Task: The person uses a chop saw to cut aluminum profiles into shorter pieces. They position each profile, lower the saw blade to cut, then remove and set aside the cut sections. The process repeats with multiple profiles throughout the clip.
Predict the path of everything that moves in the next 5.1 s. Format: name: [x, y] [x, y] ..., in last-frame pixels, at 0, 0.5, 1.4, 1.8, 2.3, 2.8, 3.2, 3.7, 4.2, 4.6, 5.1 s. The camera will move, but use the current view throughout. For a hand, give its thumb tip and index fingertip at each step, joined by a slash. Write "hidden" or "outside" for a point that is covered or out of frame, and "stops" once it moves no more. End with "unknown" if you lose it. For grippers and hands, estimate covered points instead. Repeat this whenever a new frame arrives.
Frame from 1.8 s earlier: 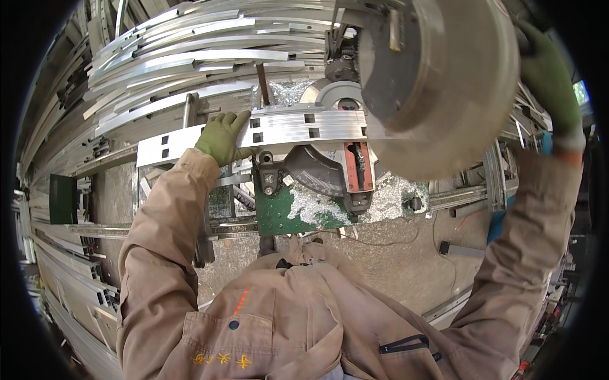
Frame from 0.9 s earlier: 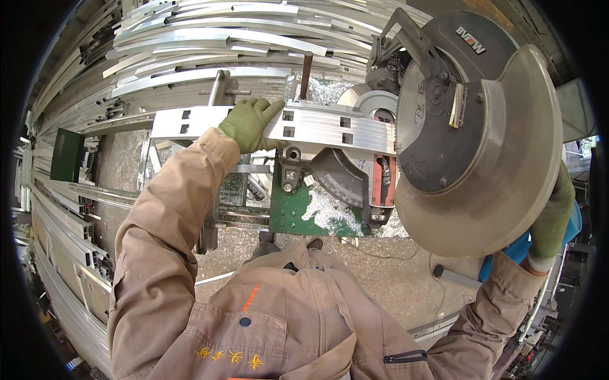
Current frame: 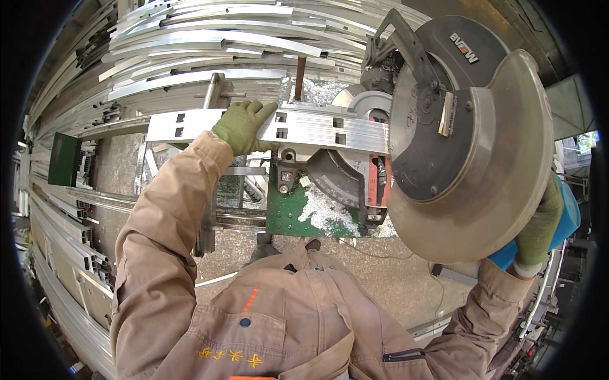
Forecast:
aluminum profile with square holes: [284, 118] [283, 118] [283, 118] [283, 118] [286, 117] [284, 119] [285, 116] [281, 116] [266, 113] stops
left hand: [279, 150]/[273, 102] [278, 150]/[273, 103] [277, 151]/[273, 103] [279, 150]/[273, 103] [276, 149]/[271, 104] [276, 150]/[271, 104] [279, 148]/[273, 103] [270, 107]/[258, 111] [236, 102]/[229, 102] [235, 105]/[227, 105] [255, 115]/[246, 103]
right hand: [512, 187]/[529, 156] [508, 193]/[524, 164] [505, 193]/[521, 169] [506, 192]/[523, 168] [499, 188]/[520, 159] [498, 190]/[520, 160] [500, 188]/[522, 160] stops

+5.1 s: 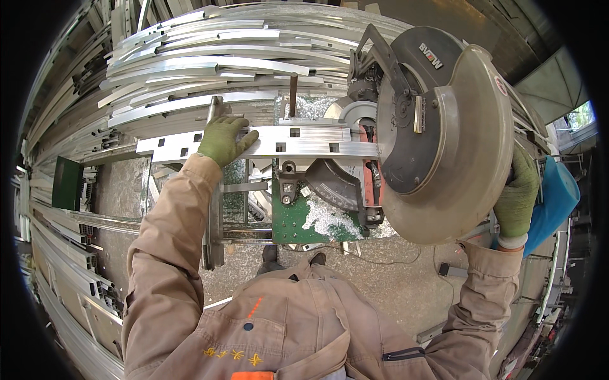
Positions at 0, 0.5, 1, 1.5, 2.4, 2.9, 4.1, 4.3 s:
chop saw head with round blade guard: [443, 136] [443, 136] [444, 131] [442, 90] [434, 58] stops
aluminum profile with square holes: [265, 133] [261, 132] [248, 139] [282, 144] [263, 140] [249, 141] [290, 140] [288, 139]
aluminum profile with square holes: [280, 148] [283, 150] [283, 150] [285, 173] [243, 166] [226, 162] [281, 154] [281, 153]
left hand: [254, 133]/[244, 123] [250, 128]/[241, 122] [224, 164]/[209, 134] [294, 186]/[289, 158] [177, 157]/[157, 161] [173, 153]/[166, 154] [166, 151]/[164, 151] [165, 150]/[160, 149]
right hand: [484, 166]/[501, 137] [486, 166]/[501, 135] [497, 147]/[507, 119] [519, 79]/[540, 59] [319, 173]/[315, 139] [312, 171]/[309, 138] [298, 169]/[300, 133] [296, 168]/[300, 134]

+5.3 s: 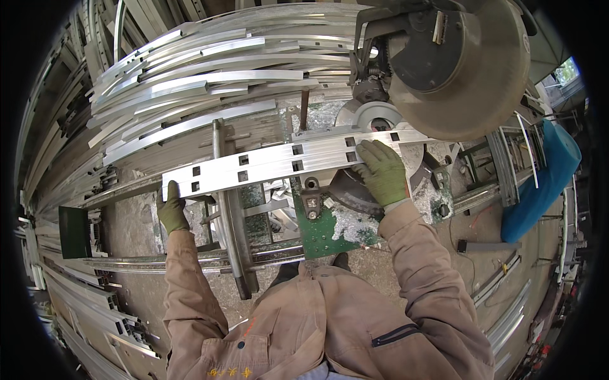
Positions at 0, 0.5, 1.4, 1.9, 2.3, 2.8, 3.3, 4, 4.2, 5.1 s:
chop saw head with round blade guard: [455, 65] [455, 65] [455, 65] [455, 65] [455, 65] [455, 65] [450, 72] [460, 125] stops
aluminum profile with square holes: [297, 149] [278, 150] [275, 144] [297, 146] [310, 143] [323, 143] [311, 143] [301, 147] [303, 145] [305, 142]
aluminum profile with square holes: [298, 166] [280, 167] [267, 165] [294, 163] [312, 159] [320, 160] [311, 161] stops
left hand: [171, 182]/[165, 182] [170, 184]/[175, 192] [184, 178]/[173, 177] [307, 176]/[281, 144] [324, 172]/[296, 126] [325, 171]/[297, 129] [322, 171]/[294, 129] [327, 169]/[301, 125] stops
right hand: [358, 166]/[359, 148] [355, 163]/[358, 145] [372, 156]/[371, 139] [360, 161]/[360, 143] [353, 163]/[353, 145] [478, 164]/[492, 151] [493, 20]/outside [508, 154]/[514, 126] [507, 156]/[512, 128] [503, 155]/[511, 125]

